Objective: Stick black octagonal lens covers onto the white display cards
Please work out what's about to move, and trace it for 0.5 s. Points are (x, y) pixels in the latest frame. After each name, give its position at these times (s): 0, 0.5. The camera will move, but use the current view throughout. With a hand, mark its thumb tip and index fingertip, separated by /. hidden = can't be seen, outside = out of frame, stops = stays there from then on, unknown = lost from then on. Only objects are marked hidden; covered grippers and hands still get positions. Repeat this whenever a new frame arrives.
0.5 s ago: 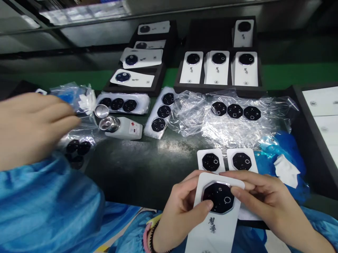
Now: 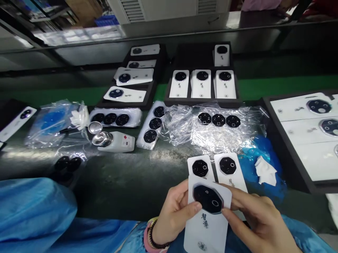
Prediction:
white display card with black octagonal lens cover: (207, 219) (215, 236)
left hand: (205, 202)/(212, 188) (210, 222)/(217, 203)
right hand: (221, 205)/(204, 178) (229, 229)/(214, 206)

